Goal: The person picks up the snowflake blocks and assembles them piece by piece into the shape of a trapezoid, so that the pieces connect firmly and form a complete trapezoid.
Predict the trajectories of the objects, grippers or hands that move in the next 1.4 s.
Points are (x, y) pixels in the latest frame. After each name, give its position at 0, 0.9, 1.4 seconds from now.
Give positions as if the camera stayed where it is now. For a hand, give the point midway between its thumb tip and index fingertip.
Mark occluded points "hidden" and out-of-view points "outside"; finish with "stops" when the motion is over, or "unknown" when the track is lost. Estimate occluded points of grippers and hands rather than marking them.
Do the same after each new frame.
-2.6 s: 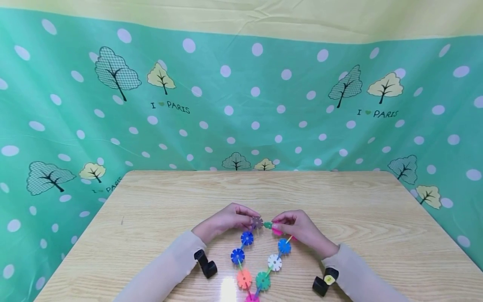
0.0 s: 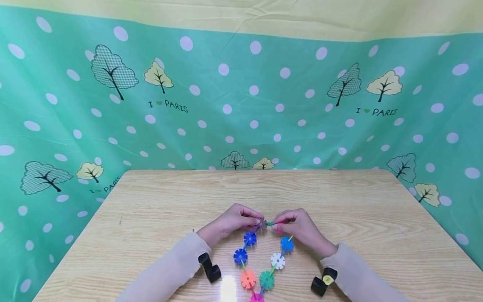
multicolored snowflake block assembly: (263, 258) (258, 255) (255, 240)
left hand: (259, 222) (260, 219) (247, 209)

